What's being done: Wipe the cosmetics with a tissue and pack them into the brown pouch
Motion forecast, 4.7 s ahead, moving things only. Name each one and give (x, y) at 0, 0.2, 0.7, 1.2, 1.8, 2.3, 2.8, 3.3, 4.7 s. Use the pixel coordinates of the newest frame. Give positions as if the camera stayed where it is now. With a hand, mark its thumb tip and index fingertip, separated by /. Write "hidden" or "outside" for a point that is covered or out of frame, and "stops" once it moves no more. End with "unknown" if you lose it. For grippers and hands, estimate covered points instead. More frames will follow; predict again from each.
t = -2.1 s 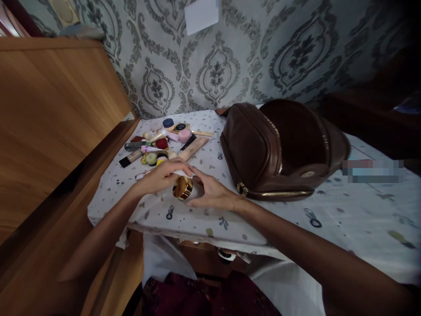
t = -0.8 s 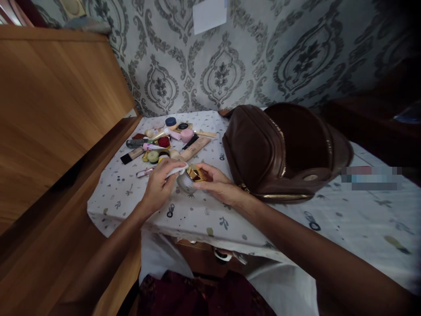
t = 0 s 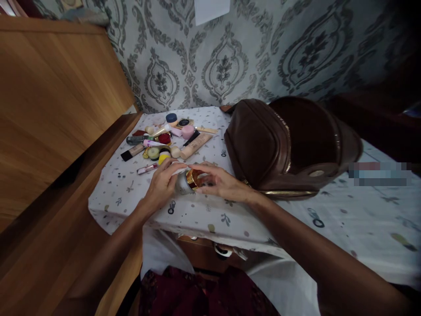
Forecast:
frosted jar with gold lid: (189, 179) (188, 179) (190, 175) (191, 174) (191, 174) (190, 176) (191, 172) (192, 177) (194, 171)
left hand: (174, 174)/(188, 167) (172, 176)/(186, 168) (175, 177)/(191, 171) (175, 178)/(192, 171) (175, 179)/(191, 174) (175, 177)/(191, 171) (175, 181)/(191, 175) stops
right hand: (196, 191)/(186, 169) (194, 190)/(186, 169) (193, 180)/(191, 163) (194, 180)/(194, 166) (194, 185)/(194, 167) (193, 187)/(192, 162) (195, 181)/(195, 166) (194, 186)/(192, 165) (194, 178)/(200, 171)

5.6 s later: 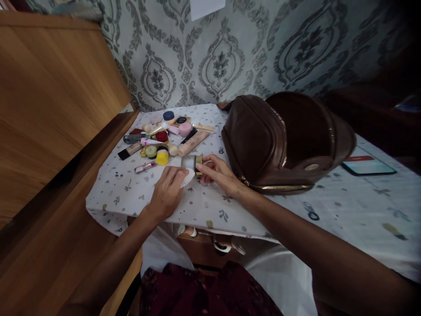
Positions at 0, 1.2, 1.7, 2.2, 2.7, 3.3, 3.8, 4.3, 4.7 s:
frosted jar with gold lid: (192, 165) (195, 173) (198, 161) (199, 161) (197, 165) (210, 176) (348, 90) (300, 132) (281, 143)
white tissue: (187, 176) (177, 161) (187, 172) (181, 177) (173, 173) (167, 168) (322, 188) hidden hidden
left hand: (180, 180)/(192, 174) (177, 164)/(177, 159) (181, 174)/(191, 168) (178, 178)/(185, 174) (177, 173)/(175, 170) (174, 166)/(169, 162) (302, 178)/(325, 185) (280, 182)/(301, 187) (272, 183)/(299, 187)
right hand: (193, 166)/(200, 163) (198, 162)/(199, 168) (204, 153)/(201, 162) (205, 153)/(205, 162) (205, 155)/(205, 164) (215, 173)/(207, 164) (331, 98)/(344, 83) (287, 152)/(281, 142) (272, 159)/(263, 145)

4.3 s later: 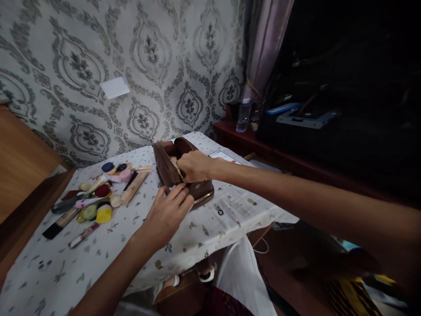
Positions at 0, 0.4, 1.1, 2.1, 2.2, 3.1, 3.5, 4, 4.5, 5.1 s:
white tissue: hidden hidden hidden (144, 211) (147, 209) (127, 212) (89, 190) (96, 189) (103, 188) (99, 207)
left hand: (178, 205)/(190, 202) (177, 206)/(191, 202) (177, 205)/(190, 203) (141, 219)/(146, 208) (141, 218)/(146, 207) (124, 210)/(130, 212) (92, 188)/(95, 189) (110, 190)/(100, 190) (111, 189)/(104, 187) (106, 206)/(101, 205)
right hand: (184, 179)/(180, 173) (184, 184)/(178, 175) (178, 154)/(177, 155) (166, 208)/(155, 215) (156, 210)/(145, 218) (126, 201)/(129, 206) (124, 200)/(128, 206) (126, 201)/(129, 206) (127, 201)/(129, 206) (128, 206)/(128, 209)

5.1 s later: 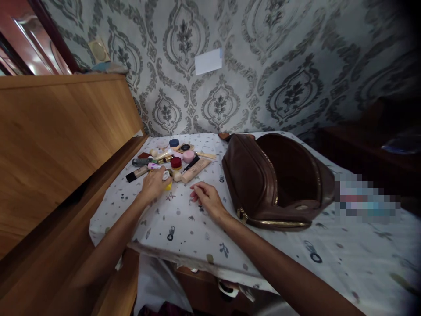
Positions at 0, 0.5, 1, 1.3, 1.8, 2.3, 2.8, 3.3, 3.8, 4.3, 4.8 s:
white tissue: (166, 176) (175, 186) (181, 203) (175, 201) (183, 191) (178, 188) (181, 190) (185, 191) (186, 194) (184, 188) (185, 192)
small jar with yellow lid: (168, 185) (181, 194) (189, 198) (190, 196) (190, 197) (186, 200) (192, 189) (197, 187) (198, 191) (197, 188) (197, 186)
left hand: (171, 178)/(167, 174) (182, 190)/(175, 188) (183, 193)/(183, 197) (181, 199)/(174, 192) (186, 192)/(185, 190) (186, 187)/(185, 183) (185, 195)/(188, 182) stops
right hand: (193, 187)/(191, 190) (182, 202)/(183, 190) (185, 205)/(186, 190) (188, 202)/(188, 189) (187, 204)/(188, 198) (189, 209)/(183, 196) (189, 197)/(192, 187) (197, 193)/(196, 185) (197, 195)/(195, 187) (196, 183)/(198, 190) (195, 184)/(195, 184)

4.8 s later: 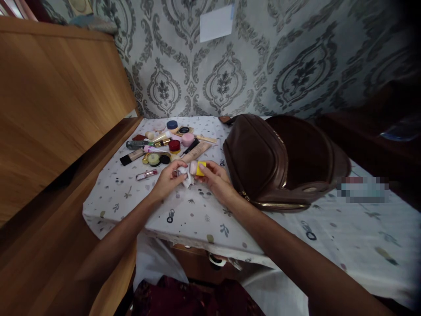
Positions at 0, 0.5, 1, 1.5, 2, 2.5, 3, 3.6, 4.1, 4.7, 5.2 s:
white tissue: (185, 175) (188, 178) (184, 173) (186, 175) (189, 176) (186, 170) (187, 170) (181, 167) stops
small jar with yellow lid: (199, 169) (205, 167) (198, 170) (200, 168) (201, 168) (191, 179) (191, 177) (186, 177) (185, 179) (186, 174) (187, 173)
left hand: (188, 175)/(187, 167) (192, 178)/(189, 170) (188, 173)/(185, 164) (190, 176)/(186, 168) (189, 177)/(194, 172) (186, 171)/(191, 163) (189, 173)/(189, 163) (185, 168)/(184, 163) stops
right hand: (198, 166)/(197, 166) (195, 169)/(204, 164) (191, 178)/(195, 166) (194, 175)/(199, 166) (197, 175)/(199, 166) (192, 184)/(187, 174) (186, 183)/(190, 170) stops

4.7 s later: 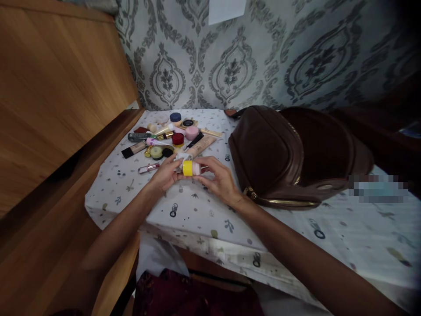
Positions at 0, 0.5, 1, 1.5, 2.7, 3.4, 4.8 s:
white tissue: (181, 159) (184, 159) (184, 159) (187, 162) (184, 156) (191, 159) hidden
small jar with yellow lid: (191, 168) (192, 167) (195, 165) (202, 157) (199, 165) (205, 163) (331, 170)
left hand: (186, 159)/(186, 156) (189, 159)/(188, 157) (192, 158)/(188, 155) (195, 159)/(193, 159) (192, 154)/(185, 154) (203, 158)/(192, 158) (310, 223)/(330, 218)
right hand: (192, 178)/(192, 163) (193, 176)/(193, 163) (194, 174)/(196, 160) (203, 161)/(205, 155) (197, 174)/(197, 157) (199, 176)/(204, 158) (330, 181)/(326, 167)

